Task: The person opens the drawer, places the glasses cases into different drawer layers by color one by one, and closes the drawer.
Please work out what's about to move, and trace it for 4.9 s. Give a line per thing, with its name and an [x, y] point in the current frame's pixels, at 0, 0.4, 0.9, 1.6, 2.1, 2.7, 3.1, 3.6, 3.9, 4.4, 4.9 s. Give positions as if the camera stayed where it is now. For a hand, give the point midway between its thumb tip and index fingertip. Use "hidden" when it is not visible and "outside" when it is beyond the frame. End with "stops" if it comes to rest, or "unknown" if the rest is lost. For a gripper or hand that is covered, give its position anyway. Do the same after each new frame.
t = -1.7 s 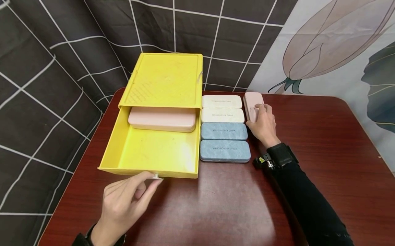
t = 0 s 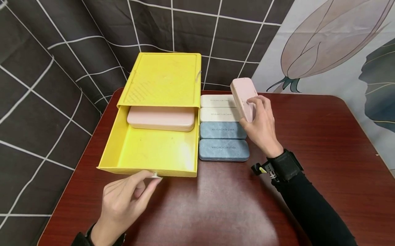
pink glasses case: [246, 99] [244, 96] [241, 93] [237, 90] [228, 88] [201, 98] [177, 111] [162, 117] [157, 123] [151, 132] [153, 140]
yellow drawer with white handle: [155, 144] [155, 144] [155, 144] [156, 145] [156, 145] [156, 145] [156, 145] [156, 145] [155, 148] [155, 154] hidden
right hand: [249, 109] [249, 109] [247, 108] [243, 109] [237, 110] [212, 121] [191, 134] [176, 145] [172, 147] [165, 153] [163, 156]

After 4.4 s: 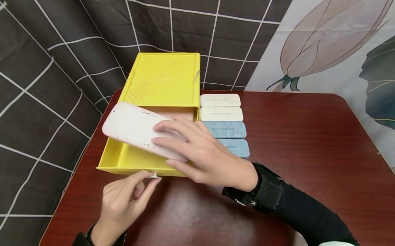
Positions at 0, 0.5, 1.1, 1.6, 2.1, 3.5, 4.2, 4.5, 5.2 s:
pink glasses case: [149, 132] [151, 140] [154, 145] [156, 145] [157, 145] [165, 114] stops
yellow drawer with white handle: [153, 154] hidden hidden [153, 163] [153, 163] [152, 164] [153, 163] [155, 161] [156, 152]
right hand: [163, 153] [161, 156] [161, 158] [162, 159] [164, 155] [172, 140] [212, 134] [218, 142] [226, 149]

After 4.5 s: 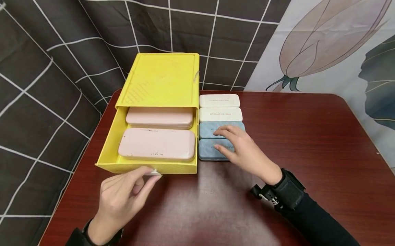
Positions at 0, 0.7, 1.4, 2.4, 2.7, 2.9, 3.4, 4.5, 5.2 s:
yellow drawer with white handle: [153, 161] [154, 153] [155, 143] [157, 132] [157, 128] [157, 126] [158, 122] [158, 116] [158, 115]
left hand: [157, 175] [156, 165] [160, 154] [160, 142] [161, 138] [162, 135] [162, 130] [165, 120] [165, 119]
right hand: [217, 142] [225, 149] stops

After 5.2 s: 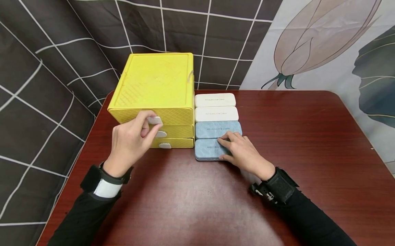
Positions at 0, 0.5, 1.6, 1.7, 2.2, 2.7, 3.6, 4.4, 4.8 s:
yellow drawer with white handle: [159, 132] [159, 132] [159, 132] [159, 132] [159, 132] [159, 134] [158, 137] [158, 139] [157, 141]
left hand: [159, 121] [159, 129] [161, 136] [162, 136] [162, 136] [162, 138] [160, 145] [161, 151] [161, 154]

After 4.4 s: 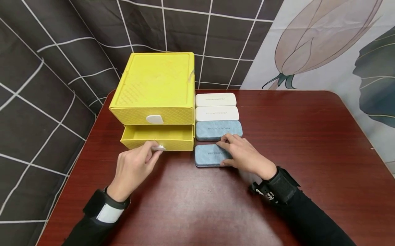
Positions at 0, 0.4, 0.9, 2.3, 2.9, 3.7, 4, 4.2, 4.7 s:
yellow drawer with white handle: [159, 138] [158, 139] [158, 141] [158, 146] [157, 150] [156, 154] [156, 155] stops
left hand: [161, 149] [162, 153] [161, 157] [160, 169] [159, 176] [159, 186] [159, 189] [159, 191] [158, 195]

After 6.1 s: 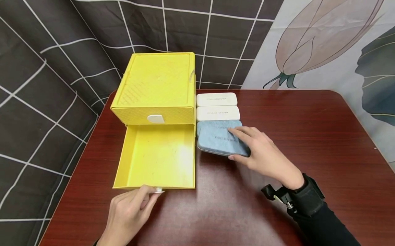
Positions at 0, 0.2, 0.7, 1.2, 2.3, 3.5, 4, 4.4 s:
blue glasses case: [225, 141] [225, 140] [208, 145] [186, 146] [161, 148] [158, 150] stops
right hand: [232, 144] [233, 142] [217, 148] [193, 149] [168, 150] [162, 152] [164, 153] [166, 156]

